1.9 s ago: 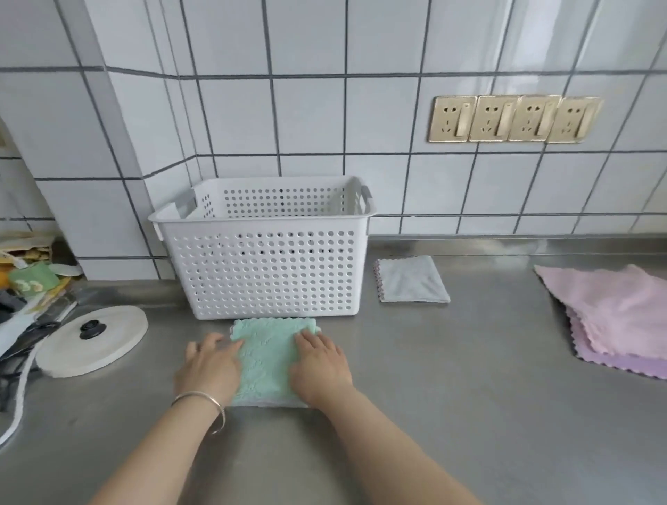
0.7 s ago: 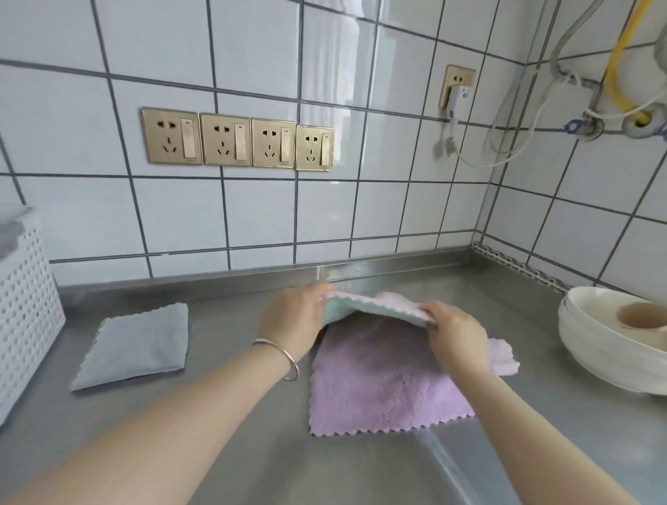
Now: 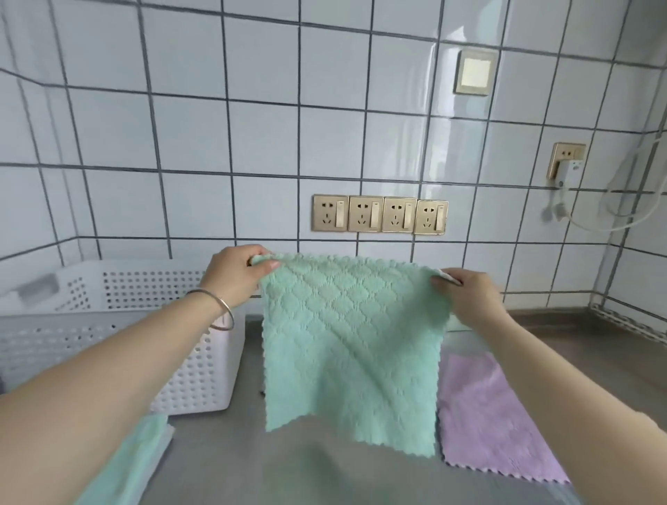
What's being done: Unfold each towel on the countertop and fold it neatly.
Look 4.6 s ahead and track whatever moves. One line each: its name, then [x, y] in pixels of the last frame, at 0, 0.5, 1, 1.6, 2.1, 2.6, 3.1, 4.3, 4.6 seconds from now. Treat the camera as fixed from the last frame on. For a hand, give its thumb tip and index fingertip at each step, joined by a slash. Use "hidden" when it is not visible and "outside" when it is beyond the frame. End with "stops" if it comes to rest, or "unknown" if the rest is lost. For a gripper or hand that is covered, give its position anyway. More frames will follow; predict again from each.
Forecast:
pink and mint green towel: [352, 349] outside outside outside outside outside outside outside outside
left hand: [279, 259]/[276, 265] outside outside [211, 473]/[212, 490] [210, 473]/[201, 492] outside/[347, 485] outside/[353, 488] [201, 467]/[196, 469] [204, 490]/[194, 483]
right hand: [435, 277]/[430, 288] outside outside [391, 471]/[388, 480] [385, 478]/[396, 492] outside outside outside outside

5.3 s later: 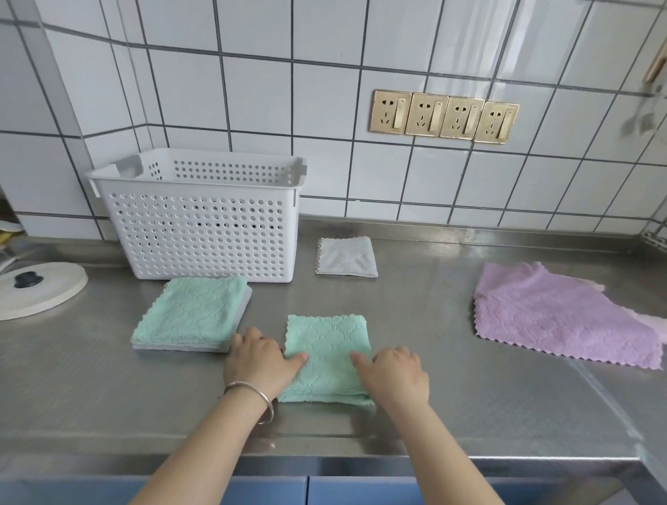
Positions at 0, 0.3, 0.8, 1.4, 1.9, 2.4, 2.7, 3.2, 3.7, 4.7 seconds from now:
pink and mint green towel: [326, 359] [337, 328] [350, 246] [344, 259] [347, 253] stops
purple and grey towel: [560, 318] [560, 318] [560, 318] [560, 318] [560, 318] [543, 319] [556, 311] [536, 237] [426, 236] [392, 378]
left hand: [306, 349]/[279, 358] [314, 317]/[298, 328] [332, 237]/[317, 219] [323, 255]/[323, 252] [454, 271]/[448, 250] [501, 321]/[505, 325] [524, 297]/[513, 310] [512, 164]/[507, 171] [375, 136]/[379, 137] [295, 416]/[305, 427]
right hand: [358, 350]/[377, 360] [364, 330]/[370, 335] [370, 247]/[379, 247] [360, 261]/[352, 248] [489, 291]/[486, 281] [561, 357]/[553, 356] [565, 310]/[563, 310] outside [562, 170]/[529, 167] [507, 437]/[538, 460]

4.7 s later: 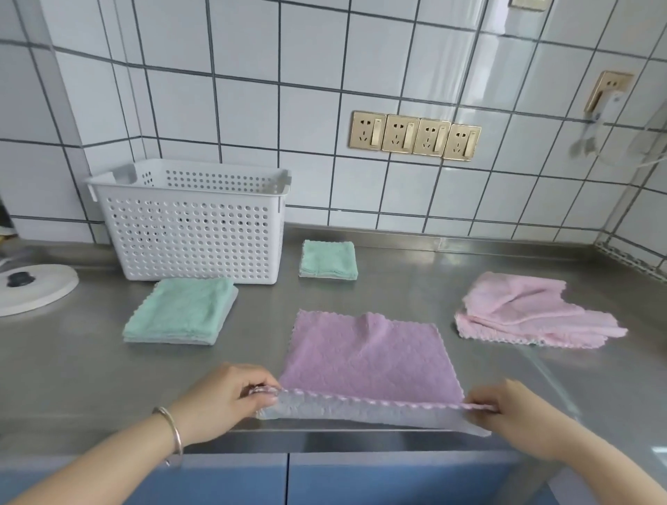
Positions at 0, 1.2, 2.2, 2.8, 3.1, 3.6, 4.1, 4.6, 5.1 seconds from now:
purple and grey towel: [370, 373] [368, 365] [358, 358] [354, 357] [334, 349] [349, 337] [327, 344] [327, 345] [333, 345]
left hand: [276, 396]/[285, 403] [299, 309]/[296, 318] [404, 361]/[392, 329] [402, 317]/[401, 312] [400, 315]/[399, 319] [358, 291]/[355, 299] [304, 314]/[303, 319] [299, 314]/[293, 301] [338, 346]/[325, 318]
right hand: [464, 411]/[487, 427] [428, 331]/[435, 336] [449, 366]/[457, 364] [439, 349]/[441, 344] [390, 363]/[403, 345] [378, 365]/[374, 325] [367, 362]/[349, 328] [360, 376]/[342, 355] [345, 350]/[344, 323]

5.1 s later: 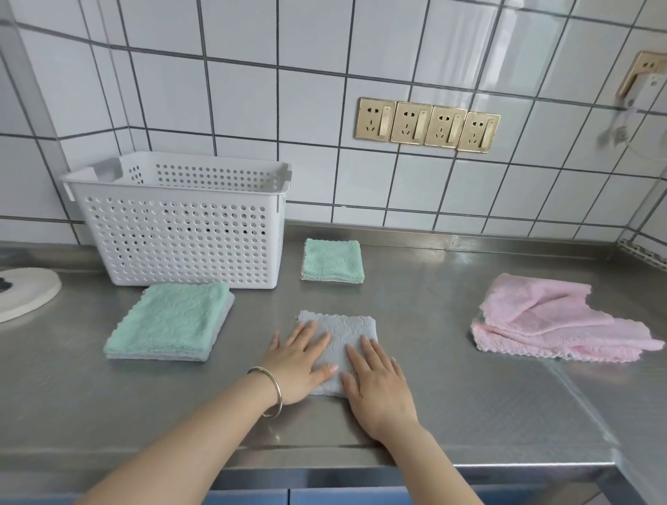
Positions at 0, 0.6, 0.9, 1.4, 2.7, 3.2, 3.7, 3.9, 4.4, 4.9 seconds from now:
purple and grey towel: [336, 352] [334, 358] [279, 317] [147, 305] hidden hidden hidden hidden [194, 316] [194, 316]
pink and mint green towel: [552, 314] [552, 314] [552, 314] hidden [536, 320] [534, 315] [521, 301] [499, 294] [438, 289] [360, 280]
left hand: [341, 366]/[327, 331] [296, 347]/[283, 356] [244, 300]/[237, 307] [125, 300]/[116, 285] [393, 302]/[401, 304] [497, 323]/[499, 329] [522, 281]/[516, 291] [512, 251]/[506, 268] [468, 244]/[463, 241] [309, 184]/[296, 207]
right hand: [350, 374]/[348, 338] [376, 368]/[385, 341] [323, 318]/[337, 297] [204, 307]/[226, 290] [492, 344]/[486, 333] [519, 337]/[513, 327] [522, 302]/[535, 291] [542, 289]/[541, 270] [474, 240]/[474, 251] [464, 253]/[459, 260]

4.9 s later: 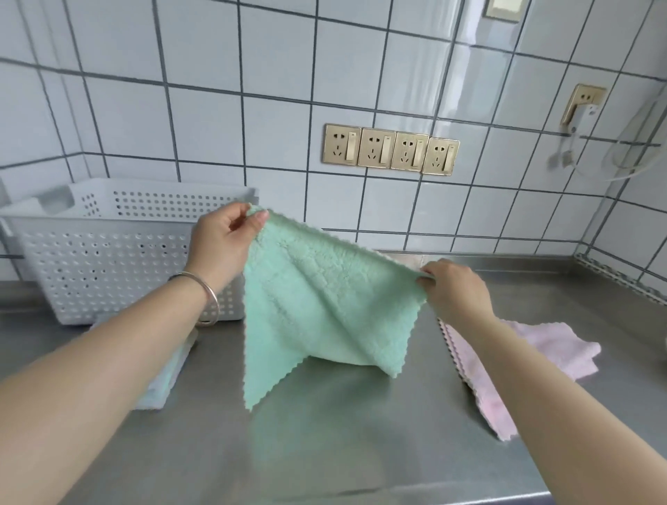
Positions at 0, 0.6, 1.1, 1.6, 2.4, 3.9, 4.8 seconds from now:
pink and mint green towel: [328, 302] [316, 276] [327, 410] [339, 453] [340, 413] [336, 420] [293, 399]
left hand: [266, 210]/[251, 235] [220, 269]/[220, 278] [240, 446]/[252, 452] [245, 445]/[211, 460] [253, 362]/[242, 379] [377, 344]/[375, 371] [264, 370]/[266, 336]
right hand: [428, 273]/[424, 279] [428, 280]/[419, 278] [446, 458]/[424, 450] [435, 447]/[443, 457] [421, 381]/[418, 391] [384, 398]/[389, 360] [349, 423]/[326, 366]

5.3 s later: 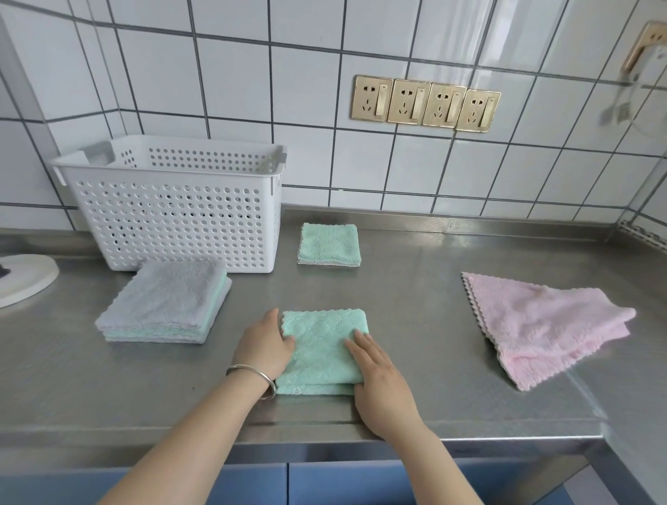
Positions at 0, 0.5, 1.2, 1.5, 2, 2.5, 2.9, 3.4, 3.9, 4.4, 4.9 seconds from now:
pink and mint green towel: [322, 352] [325, 351] [333, 227] [330, 232] [326, 239] [326, 237] [326, 237] [326, 237] [326, 237] [326, 237] hidden
pink and mint green towel: [544, 323] [544, 323] [544, 323] [544, 323] [544, 323] [544, 323] [520, 322] [517, 320] [524, 315] [473, 231] [377, 231]
left hand: [289, 332]/[277, 312] [305, 343]/[275, 348] [309, 230]/[308, 209] [309, 233]/[311, 223] [326, 241]/[316, 226] [410, 259]/[397, 229] [499, 372]/[523, 375] [543, 344]/[550, 351] [519, 277]/[529, 285] [435, 154]/[429, 168] [293, 162]/[300, 163]
right hand: [367, 373]/[346, 329] [369, 350]/[375, 346] [361, 229]/[365, 231] [354, 231]/[366, 226] [344, 246]/[340, 230] [432, 272]/[431, 258] [520, 370]/[520, 377] [560, 363]/[564, 350] [631, 332]/[623, 330] [648, 163]/[645, 160] [521, 200]/[507, 189]

